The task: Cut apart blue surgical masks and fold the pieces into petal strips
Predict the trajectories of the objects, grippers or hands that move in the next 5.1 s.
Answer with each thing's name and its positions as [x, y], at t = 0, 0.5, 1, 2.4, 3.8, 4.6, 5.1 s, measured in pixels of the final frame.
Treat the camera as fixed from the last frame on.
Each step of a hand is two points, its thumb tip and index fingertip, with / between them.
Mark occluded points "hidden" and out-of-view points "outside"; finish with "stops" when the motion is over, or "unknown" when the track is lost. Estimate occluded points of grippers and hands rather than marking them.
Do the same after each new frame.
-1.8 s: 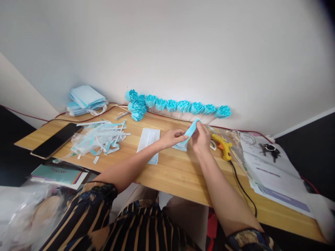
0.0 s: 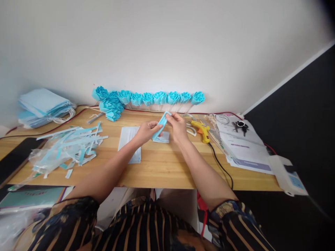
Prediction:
light blue mask fabric piece: [162, 124] [168, 114] [170, 118] [160, 119] [156, 119] [156, 119] [159, 122]
left hand: [165, 125]/[161, 132] [163, 125]/[159, 130] [166, 128]/[160, 133] [157, 116]/[159, 121] [155, 117]/[154, 120] [155, 117]/[154, 118] [159, 120]/[157, 121]
right hand: [167, 114]/[167, 114] [177, 109]/[170, 111] [173, 111]/[173, 113] [159, 122]/[159, 112] [160, 120]/[160, 110] [160, 119]/[159, 113] [164, 116]/[164, 108]

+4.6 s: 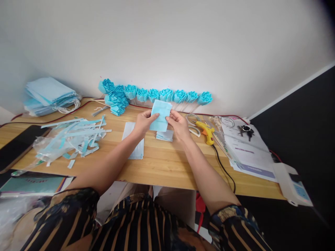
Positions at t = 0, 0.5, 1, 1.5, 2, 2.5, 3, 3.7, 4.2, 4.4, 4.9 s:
light blue mask fabric piece: [161, 116] [164, 119] [162, 123] [162, 133] [158, 117] [159, 127] [165, 117] [172, 120] [173, 122] [169, 125] [161, 120]
left hand: [161, 114]/[159, 115] [165, 118]/[162, 118] [161, 112]/[157, 117] [168, 120]/[163, 125] [151, 105]/[148, 109] [162, 112]/[158, 114] [164, 114]/[160, 119] [169, 126]/[163, 130] [171, 128]/[166, 130] [167, 117]/[166, 115] [159, 111]/[156, 112]
right hand: [165, 117]/[164, 110] [170, 113]/[170, 105] [167, 115]/[167, 106] [167, 116]/[167, 117] [173, 113]/[173, 115] [162, 119]/[162, 121] [171, 112]/[171, 115] [182, 108]/[181, 116] [181, 109]/[181, 119] [174, 112]/[175, 121] [160, 119]/[163, 114]

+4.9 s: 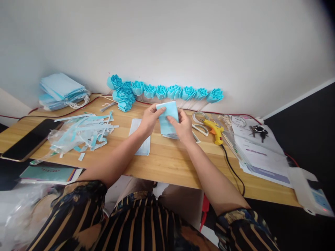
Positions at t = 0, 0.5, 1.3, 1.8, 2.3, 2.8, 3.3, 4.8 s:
light blue mask fabric piece: [168, 117] [159, 112] [167, 123] [177, 117] [179, 116] [180, 118] [167, 126] [175, 119]
left hand: [166, 108]/[163, 109] [156, 100]/[154, 103] [169, 113]/[165, 117] [175, 120]/[171, 121] [174, 122]/[170, 124] [175, 122]/[170, 126] [173, 113]/[169, 116] [174, 123]/[172, 123]
right hand: [168, 116]/[170, 112] [159, 126]/[162, 114] [171, 114]/[171, 112] [189, 105]/[188, 109] [191, 106]/[189, 106] [191, 105]/[188, 108] [173, 114]/[173, 115] [184, 108]/[182, 113]

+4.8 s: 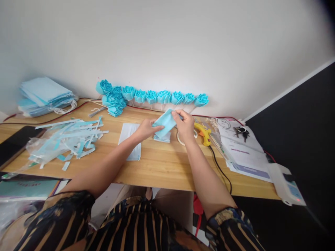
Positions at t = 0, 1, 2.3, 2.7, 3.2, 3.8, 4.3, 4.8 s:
light blue mask fabric piece: [165, 123] [159, 129] [149, 117] [156, 127] [167, 119] [159, 126] [155, 117] [150, 117]
left hand: [165, 127]/[162, 127] [165, 125]/[164, 126] [151, 109]/[148, 111] [160, 117]/[158, 121] [165, 124]/[161, 125] [165, 122]/[163, 118] [156, 111]/[155, 112] [148, 106]/[148, 112]
right hand: [173, 112]/[172, 116] [162, 119]/[161, 122] [147, 131]/[153, 135] [162, 117]/[161, 116] [176, 110]/[175, 112] [165, 117]/[165, 119] [156, 122]/[157, 118] [149, 130]/[154, 136]

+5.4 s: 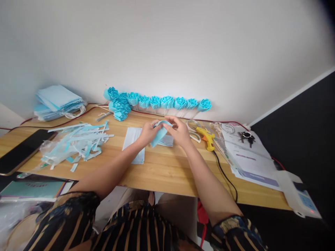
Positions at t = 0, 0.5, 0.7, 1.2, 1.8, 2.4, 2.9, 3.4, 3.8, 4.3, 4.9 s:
light blue mask fabric piece: [160, 134] [172, 124] [172, 125] [175, 126] [162, 136] [158, 120] [154, 121] [155, 125] [160, 134] [163, 137] [173, 127]
left hand: [164, 124]/[163, 128] [166, 123]/[162, 130] [168, 125]/[163, 130] [168, 128]/[165, 132] [169, 130]/[166, 131] [158, 114]/[157, 115] [153, 112]/[152, 115] [156, 115]/[154, 119] [165, 123]/[163, 124] [170, 131]/[167, 118] [168, 127]/[164, 130]
right hand: [165, 123]/[165, 119] [185, 114]/[182, 117] [186, 114]/[183, 117] [188, 113]/[185, 116] [166, 122]/[164, 125] [158, 128]/[159, 124] [154, 134]/[156, 137] [160, 127]/[158, 128] [167, 122]/[168, 126] [164, 125]/[165, 124] [182, 115]/[181, 120]

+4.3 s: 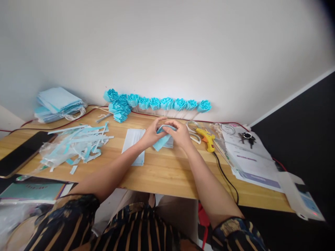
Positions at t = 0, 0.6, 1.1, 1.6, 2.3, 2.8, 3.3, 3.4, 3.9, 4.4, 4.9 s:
light blue mask fabric piece: [162, 139] [173, 129] [173, 129] [171, 131] [162, 134] [154, 120] [153, 126] [152, 125] [160, 136] [161, 135] [160, 133]
left hand: [169, 132]/[167, 120] [168, 128]/[164, 131] [168, 129]/[164, 132] [168, 132]/[167, 128] [166, 128]/[165, 127] [155, 115]/[154, 115] [154, 116]/[152, 120] [154, 116]/[152, 120] [166, 126]/[164, 130] [166, 127]/[164, 130] [163, 124]/[162, 125]
right hand: [164, 127]/[164, 125] [182, 117]/[180, 122] [183, 116]/[182, 121] [179, 118]/[179, 122] [164, 126]/[166, 118] [157, 133]/[159, 134] [150, 140]/[154, 144] [149, 140]/[153, 142] [166, 124]/[165, 123] [170, 121]/[168, 122] [163, 125]/[165, 133]

